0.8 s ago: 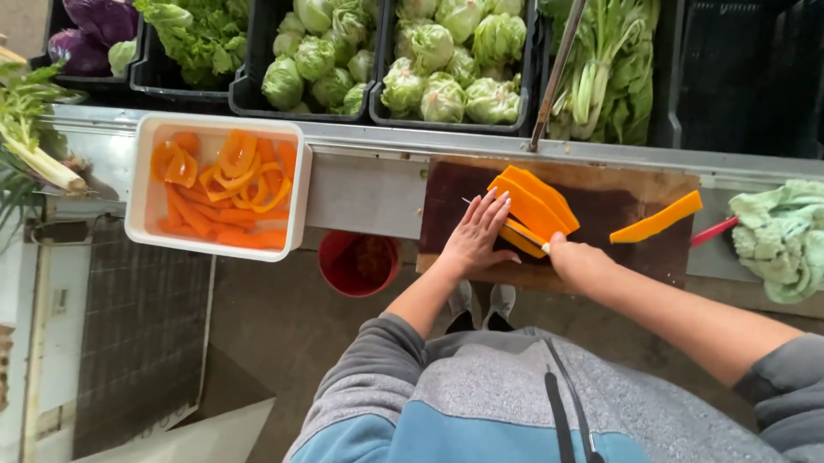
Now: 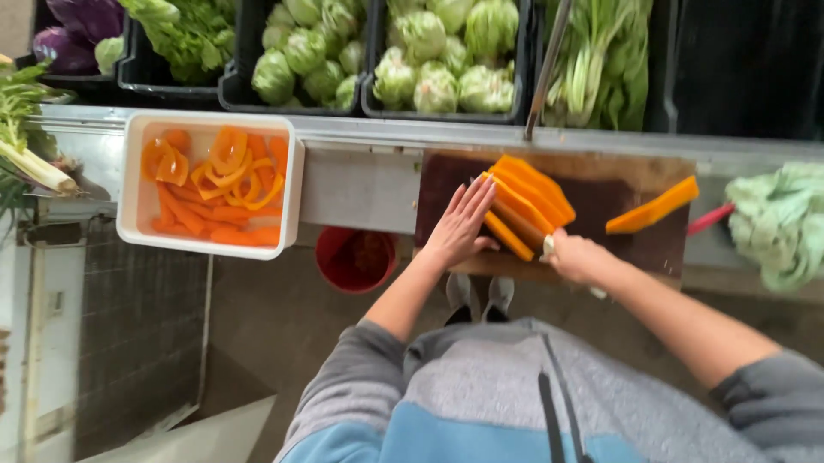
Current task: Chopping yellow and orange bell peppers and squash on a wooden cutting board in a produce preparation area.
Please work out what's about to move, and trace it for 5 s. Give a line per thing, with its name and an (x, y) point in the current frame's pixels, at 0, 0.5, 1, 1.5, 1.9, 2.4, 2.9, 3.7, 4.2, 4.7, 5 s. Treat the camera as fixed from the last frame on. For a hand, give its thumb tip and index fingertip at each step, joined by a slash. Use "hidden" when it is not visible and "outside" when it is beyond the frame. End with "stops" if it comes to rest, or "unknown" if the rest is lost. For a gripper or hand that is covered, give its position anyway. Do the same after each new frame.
kitchen knife with white handle: (538, 235) (554, 229) (562, 227) (533, 229) (519, 233) (545, 228) (526, 222) (544, 225) (565, 225) (565, 216) (560, 219)
thick squash piece: (509, 237) (510, 232) (485, 213) (477, 219) (476, 208) (474, 209) (467, 216) (489, 205) (467, 215) (469, 221) (473, 225)
stack of squash slices: (530, 197) (530, 197) (530, 197) (530, 197) (530, 197) (552, 191) (545, 193) stops
left hand: (498, 244)/(494, 182) (494, 232)/(501, 189) (478, 233)/(470, 226) (485, 229)/(477, 233) (470, 222)/(475, 210) (464, 221)/(476, 210) (456, 214)/(454, 203) (473, 228)/(498, 187) (474, 237)/(479, 202) (481, 237)/(487, 215) (465, 236)/(468, 215)
right hand: (548, 248)/(562, 238) (562, 253)/(581, 248) (566, 251)/(583, 248) (538, 250)/(549, 250) (525, 252)/(537, 248) (551, 247)/(559, 245) (537, 241)/(539, 245) (547, 245)/(551, 246) (570, 249)/(572, 249) (570, 246)/(569, 239) (564, 245)/(564, 237)

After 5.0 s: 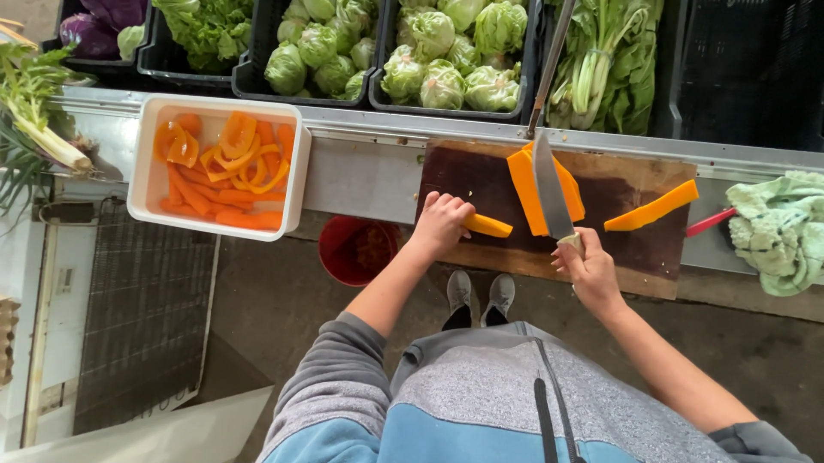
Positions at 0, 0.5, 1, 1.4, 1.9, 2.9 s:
kitchen knife with white handle: (560, 219) (652, 220) (597, 229) (574, 239) (569, 231) (434, 204)
thick squash piece: (474, 221) (464, 195) (460, 207) stops
stack of squash slices: (541, 189) (541, 189) (554, 196) (550, 195) (528, 197) (230, 179)
left hand: (466, 234)/(470, 213) (481, 210)/(455, 192) (540, 201)/(514, 204) (554, 204)/(525, 200) (534, 196)/(529, 194) (298, 189)/(268, 177)
right hand: (563, 244)/(563, 237) (640, 247)/(659, 231) (604, 255)/(608, 242) (589, 264)/(585, 248) (587, 260)/(579, 242) (453, 225)/(448, 208)

